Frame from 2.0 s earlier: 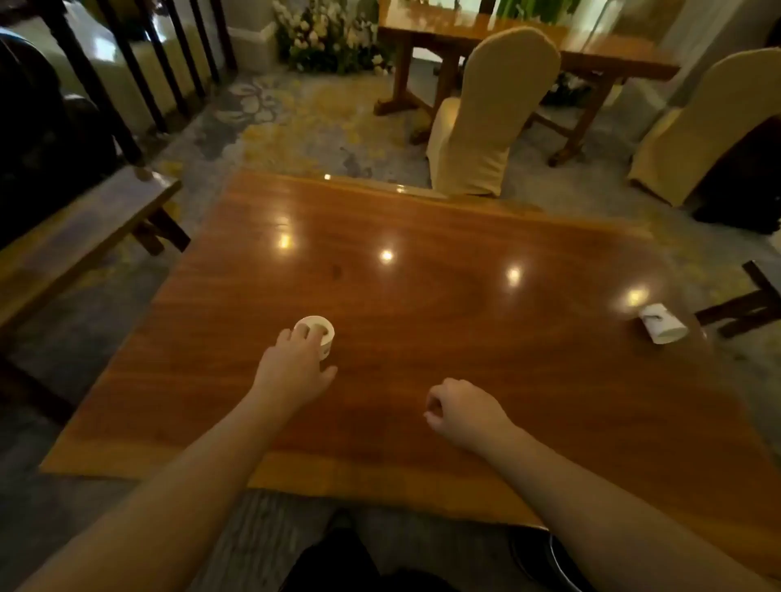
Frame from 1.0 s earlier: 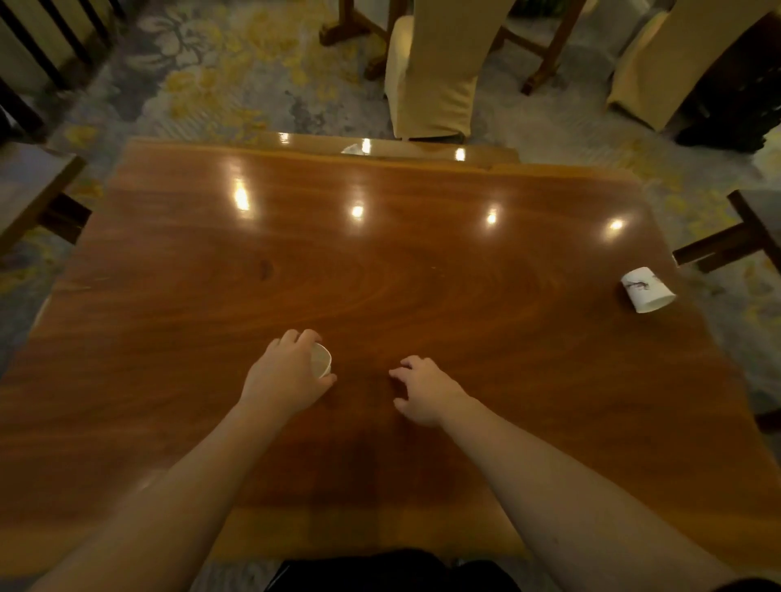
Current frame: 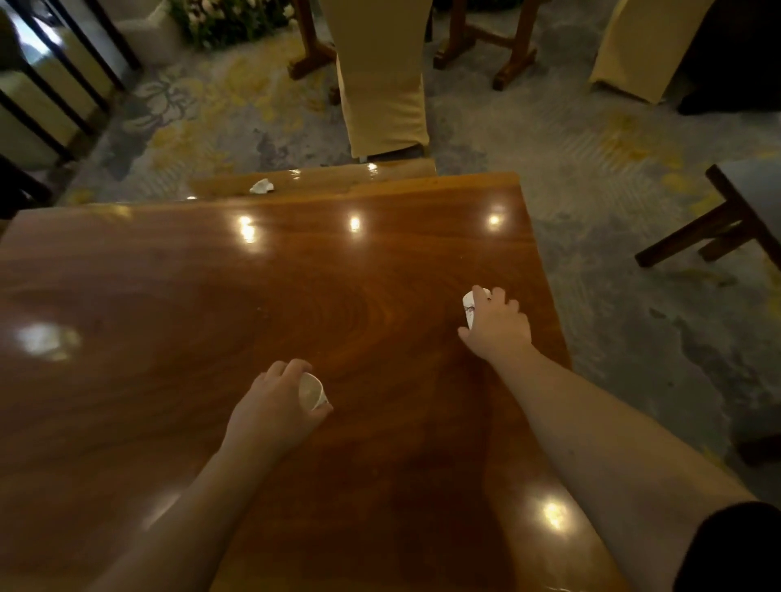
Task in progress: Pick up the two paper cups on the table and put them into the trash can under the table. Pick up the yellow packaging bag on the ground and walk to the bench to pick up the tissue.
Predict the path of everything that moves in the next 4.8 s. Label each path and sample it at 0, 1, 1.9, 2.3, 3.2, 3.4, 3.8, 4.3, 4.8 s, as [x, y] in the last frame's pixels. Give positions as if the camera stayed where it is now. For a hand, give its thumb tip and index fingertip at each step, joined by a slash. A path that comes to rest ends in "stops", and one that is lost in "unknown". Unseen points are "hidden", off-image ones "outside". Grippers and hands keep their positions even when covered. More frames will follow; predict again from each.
white paper cup: [311, 392] outside outside outside outside outside hidden hidden hidden
white paper cup: [477, 308] outside outside outside outside outside hidden hidden hidden
left hand: [334, 400]/[311, 361] outside outside outside outside/[451, 583] outside outside unknown
right hand: [462, 330]/[480, 287] outside outside outside outside outside outside outside outside

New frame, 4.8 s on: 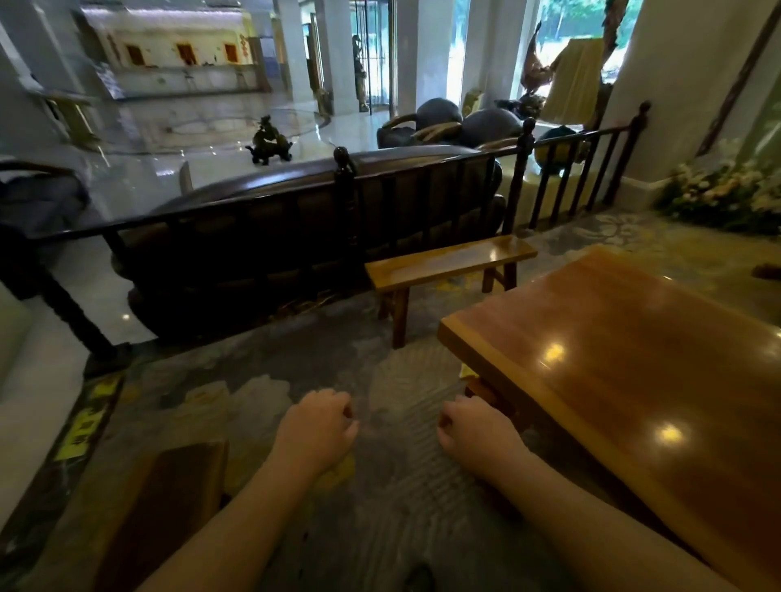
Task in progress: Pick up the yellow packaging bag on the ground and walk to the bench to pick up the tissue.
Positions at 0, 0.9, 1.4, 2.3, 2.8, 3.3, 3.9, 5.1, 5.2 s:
yellow packaging bag: [467, 371] [467, 371] [467, 371] [467, 371] [477, 371] [468, 367] [513, 256] [647, 227] [661, 237]
left hand: [362, 418]/[353, 416] [389, 261]/[386, 262] [418, 254]/[417, 257] [453, 322]/[465, 317] [447, 355]/[462, 349] [451, 348]/[459, 349] [500, 246]/[505, 247] [642, 200]/[645, 202] [660, 212]/[665, 215]
right hand: [434, 427]/[439, 427] [415, 274]/[419, 278] [435, 268]/[438, 273] [468, 333]/[474, 341] [461, 361]/[482, 364] [468, 359]/[471, 361] [508, 246]/[514, 249] [644, 215]/[652, 219] [658, 223]/[667, 228]

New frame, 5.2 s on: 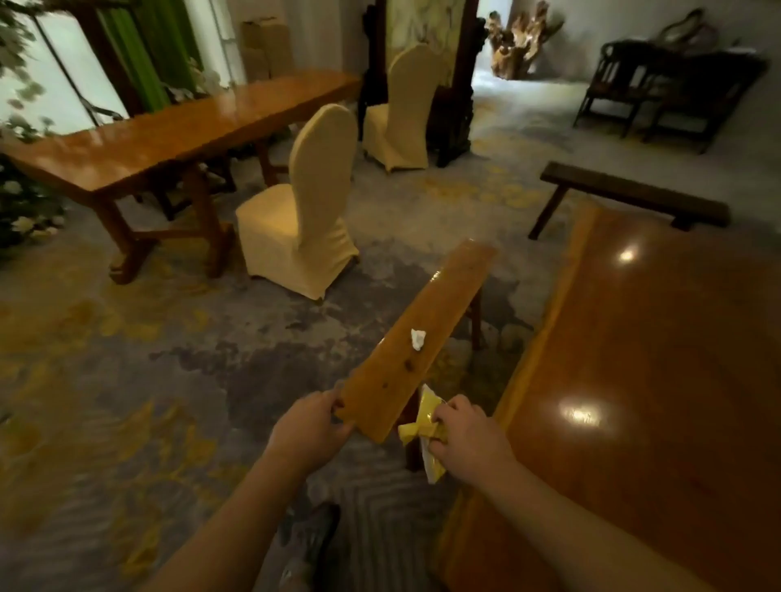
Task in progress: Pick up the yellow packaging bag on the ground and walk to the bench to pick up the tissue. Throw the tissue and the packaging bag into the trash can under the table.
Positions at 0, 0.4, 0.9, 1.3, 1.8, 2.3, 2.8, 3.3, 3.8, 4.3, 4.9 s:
yellow packaging bag: [427, 431] [420, 378] [426, 375] [423, 374] [506, 412] outside hidden hidden hidden outside outside
crumpled white tissue: [417, 339] [417, 339] [422, 341] [416, 349] [468, 342] outside hidden hidden outside outside outside
left hand: [356, 422]/[343, 409] [381, 339]/[382, 332] [410, 346]/[428, 333] [413, 342]/[412, 341] [463, 341]/[466, 336] outside unknown
right hand: [424, 436]/[430, 419] [416, 373]/[426, 368] [424, 370]/[432, 370] [422, 369]/[431, 367] [499, 410]/[519, 403] outside unknown

